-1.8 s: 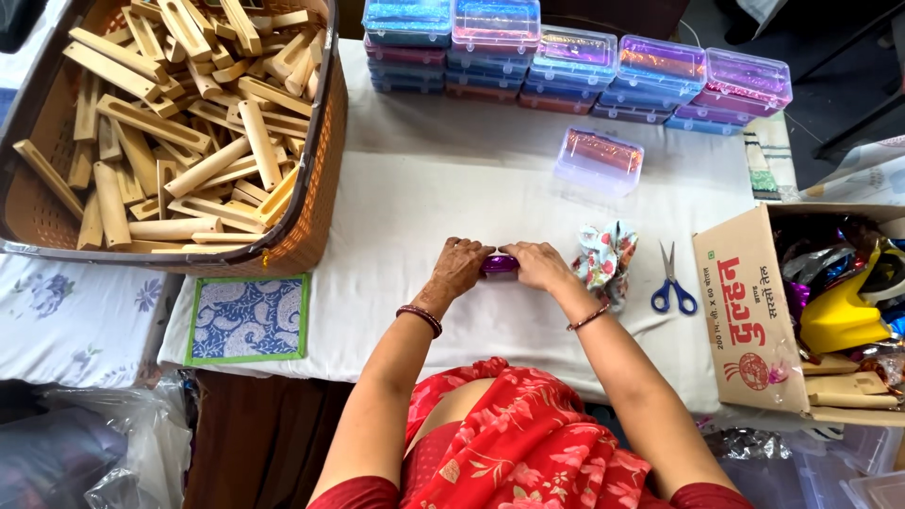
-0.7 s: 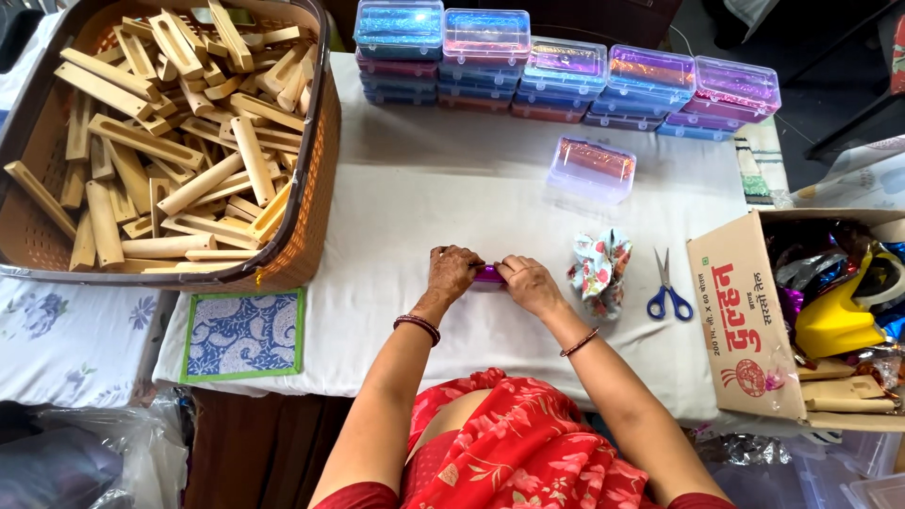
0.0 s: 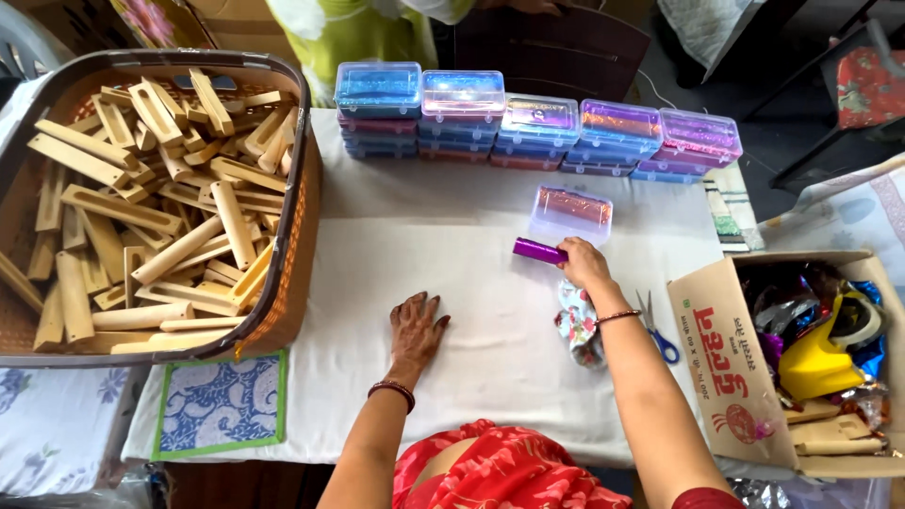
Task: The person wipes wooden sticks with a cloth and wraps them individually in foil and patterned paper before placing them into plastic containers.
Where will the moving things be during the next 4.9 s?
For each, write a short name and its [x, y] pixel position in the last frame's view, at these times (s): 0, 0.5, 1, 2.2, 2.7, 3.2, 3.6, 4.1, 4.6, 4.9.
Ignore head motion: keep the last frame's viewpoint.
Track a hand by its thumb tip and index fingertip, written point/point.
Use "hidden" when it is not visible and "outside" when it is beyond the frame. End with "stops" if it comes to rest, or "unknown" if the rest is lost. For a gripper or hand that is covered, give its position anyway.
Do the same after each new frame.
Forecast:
purple foil-wrapped stick: [542, 252] [568, 221] [560, 214] [569, 221] stops
grooved wooden stick: [233, 223] [233, 223] [233, 223] [233, 223] [233, 223] [233, 223] [237, 209] [206, 109] [288, 135] [263, 94]
left hand: [447, 318]/[434, 297] [446, 317]/[437, 297] [448, 315]/[437, 296] [449, 314]/[438, 294] [427, 271]/[417, 257] [250, 217]/[229, 205] [269, 224]/[244, 197] [243, 150]/[202, 118] [293, 156]/[280, 146] [275, 129]/[260, 110]
right hand: [558, 262]/[557, 249] [585, 234]/[588, 220] [579, 220]/[575, 207] [579, 267]/[594, 258] unknown

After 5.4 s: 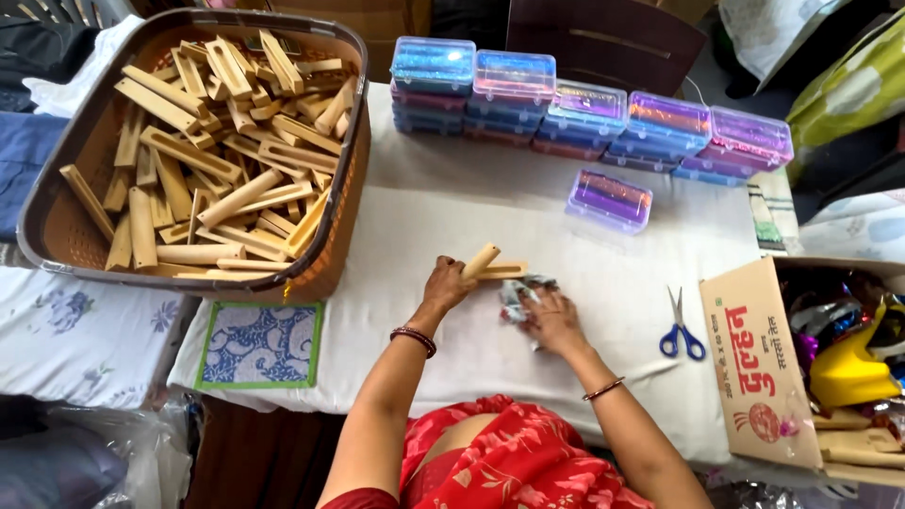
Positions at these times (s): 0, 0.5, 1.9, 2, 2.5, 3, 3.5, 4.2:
floral wiping cloth: [523, 300] [506, 276] [540, 261] [512, 278] [560, 273] [522, 313] [528, 287] [507, 277]
grooved wooden stick: [479, 263] [472, 244] [472, 244] [472, 244] [472, 244] [472, 252] [502, 278] [508, 287]
grooved wooden stick: [499, 270] [520, 309] [527, 320] [530, 304] [517, 334] [511, 357] stops
left hand: [477, 279]/[466, 267] [494, 265]/[514, 266] [520, 294]/[513, 275] [505, 277]/[509, 268] [503, 299]/[509, 295] [463, 283]/[488, 253] [503, 261]/[505, 260] [501, 273]/[520, 263]
right hand: [526, 321]/[525, 295] [494, 304]/[502, 269] [539, 282]/[535, 272] [519, 294]/[517, 278] [560, 267]/[561, 256] [532, 331]/[524, 314] [518, 314]/[523, 292] [512, 294]/[506, 272]

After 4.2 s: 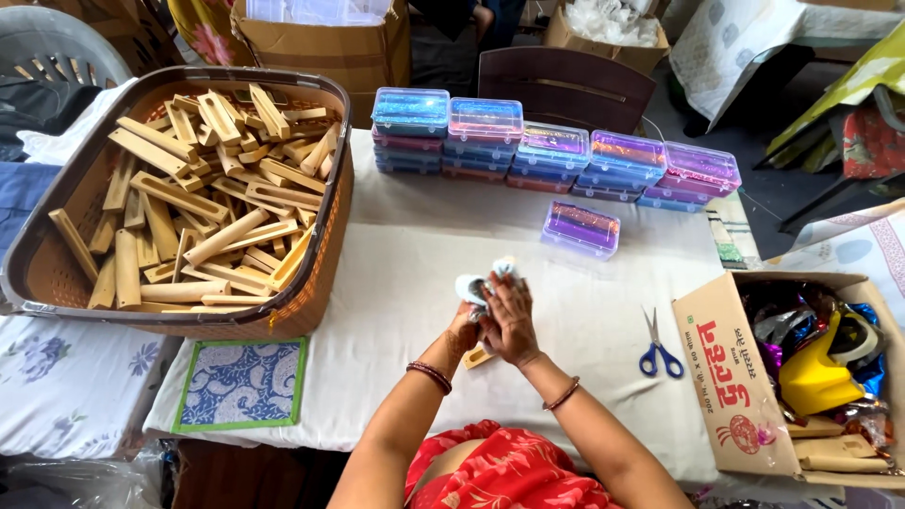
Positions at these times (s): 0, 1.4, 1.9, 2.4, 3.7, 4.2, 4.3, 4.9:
floral wiping cloth: [486, 286] [516, 279] [535, 309] [531, 301] [481, 297] [475, 300] [492, 302] [483, 308]
grooved wooden stick: [488, 294] [499, 322] [494, 308] [484, 299] [511, 291] [517, 291] [521, 292] [508, 298]
grooved wooden stick: [479, 355] [479, 355] [479, 355] [479, 355] [513, 290] [519, 285] [520, 287] [512, 292]
left hand: [482, 285]/[500, 276] [513, 317]/[516, 325] [493, 333]/[482, 297] [488, 319]/[484, 298] [477, 329]/[473, 310] [468, 331]/[463, 314] stops
right hand: [492, 303]/[485, 282] [521, 287]/[524, 275] [543, 300]/[551, 294] [528, 309]/[527, 289] [480, 325]/[483, 300] [484, 316]/[479, 298] [481, 326]/[478, 300] [468, 323]/[457, 307]

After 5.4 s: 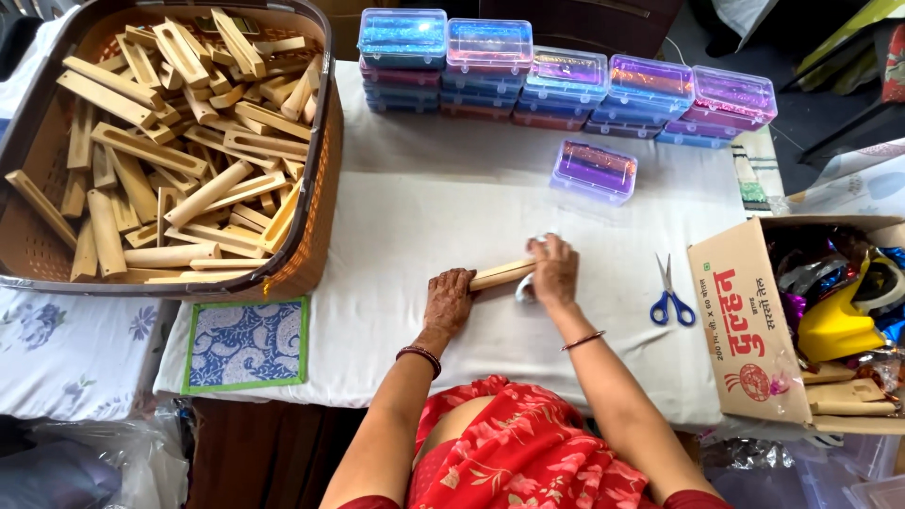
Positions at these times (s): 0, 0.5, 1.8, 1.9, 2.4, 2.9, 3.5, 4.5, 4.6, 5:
floral wiping cloth: [534, 271] [535, 262] [551, 242] [545, 240] [537, 259] [525, 254] [536, 256] [508, 254] [531, 245] [501, 251]
grooved wooden stick: [501, 270] [499, 272] [509, 258] [503, 259] [495, 268] [491, 267] [499, 258] [496, 261] [495, 261] [530, 248]
grooved wooden stick: [503, 279] [502, 280] [517, 268] [511, 270] [502, 286] [499, 283] [505, 279] [544, 266] [500, 281] [531, 274]
left hand: [477, 292]/[472, 273] [478, 295]/[471, 274] [488, 293]/[486, 263] [489, 294]/[487, 265] [488, 301]/[485, 279] [488, 298]/[486, 279] [490, 302]/[487, 290] [485, 301]/[487, 284] [486, 299]/[487, 287] [480, 298]/[486, 277]
right hand: [534, 261]/[527, 245] [531, 275]/[537, 248] [534, 267]/[533, 246] [535, 271]/[531, 254] [510, 297]/[516, 273] [519, 281]/[515, 272] [519, 276]/[526, 252] [487, 275]/[492, 258] [510, 268]/[513, 246] [477, 279]/[485, 267]

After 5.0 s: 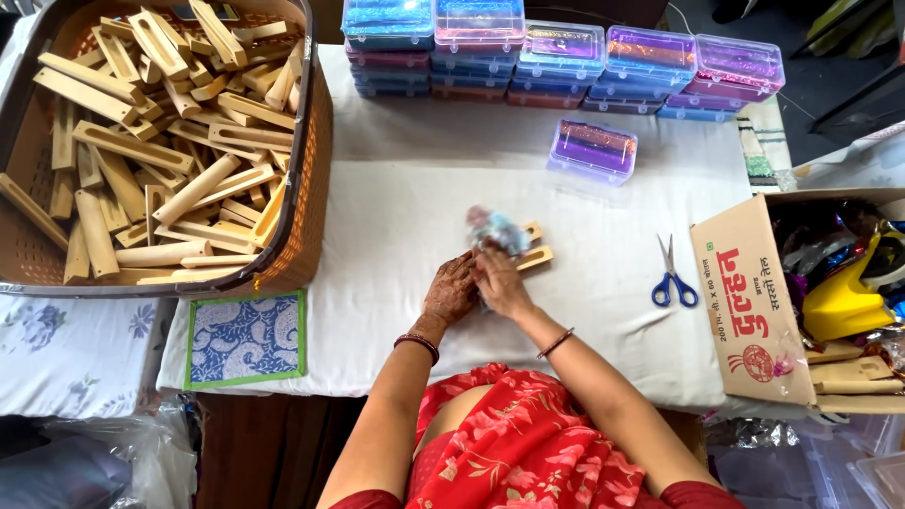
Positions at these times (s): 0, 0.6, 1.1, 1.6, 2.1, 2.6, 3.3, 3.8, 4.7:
floral wiping cloth: [498, 238] [511, 243] [528, 239] [505, 260] [516, 277] [509, 267] [521, 236] [513, 216] [564, 246]
grooved wooden stick: [526, 233] [505, 240] [488, 246] [485, 248] [501, 242] [501, 242] [504, 260] [494, 253] [466, 246]
grooved wooden stick: [527, 260] [535, 261] [490, 260] [486, 276] [494, 280] [491, 277] [522, 279] stops
left hand: [478, 286]/[483, 264] [475, 279]/[479, 264] [476, 285]/[478, 268] [478, 285]/[477, 271] [478, 289]/[484, 278] [484, 285]/[483, 264] [495, 247]/[506, 246] [487, 225]/[507, 225] [488, 268]/[484, 243]
right hand: [474, 267]/[482, 254] [487, 270]/[496, 244] [498, 259]/[514, 229] [511, 229]/[511, 234] [515, 299]/[519, 291] [509, 298]/[510, 277] [518, 254]/[524, 228] [510, 232]/[521, 220] [553, 257]/[566, 241]

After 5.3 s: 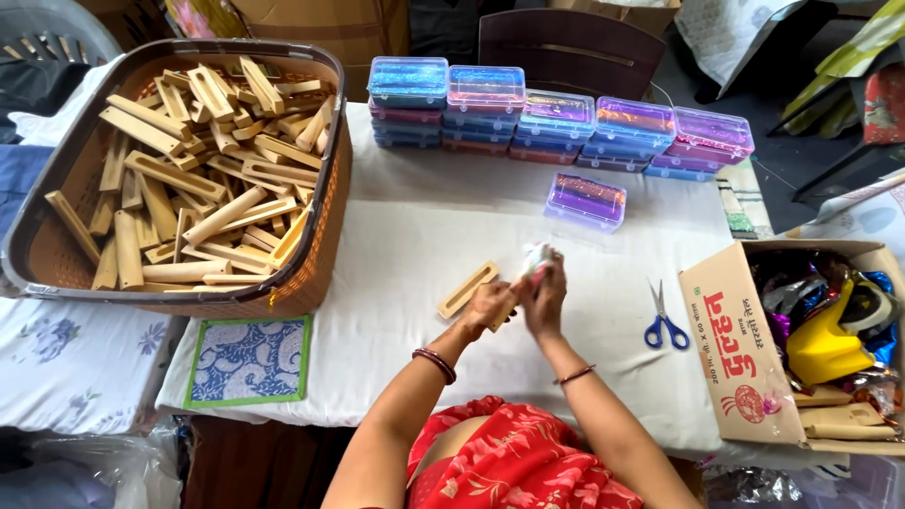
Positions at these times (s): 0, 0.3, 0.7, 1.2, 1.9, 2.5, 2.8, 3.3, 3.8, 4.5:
floral wiping cloth: [537, 263] [510, 276] [552, 254] [541, 261] [514, 285] [517, 285] [488, 295] [522, 278] [539, 275] [527, 279]
grooved wooden stick: [467, 290] [467, 290] [467, 290] [475, 293] [486, 297] [488, 295] [522, 281] [493, 287] stops
grooved wooden stick: [509, 304] [499, 286] [512, 295] [495, 274] [489, 306] [492, 306] [526, 294] [497, 302] stops
left hand: [511, 279]/[519, 292] [490, 269]/[503, 268] [506, 292]/[514, 289] [497, 292]/[491, 275] [486, 314]/[479, 295] [476, 316]/[473, 294] [477, 315]/[474, 296] [479, 313]/[476, 294] [480, 314]/[477, 293] [490, 314]/[489, 279]
right hand: [518, 278]/[535, 255] [513, 292]/[518, 272] [543, 270]/[555, 252] [536, 279]/[545, 259] [518, 305]/[517, 283] [518, 301]/[518, 286] [498, 302]/[497, 294] [517, 294]/[522, 279] [534, 287]/[539, 272] [520, 287]/[531, 270]

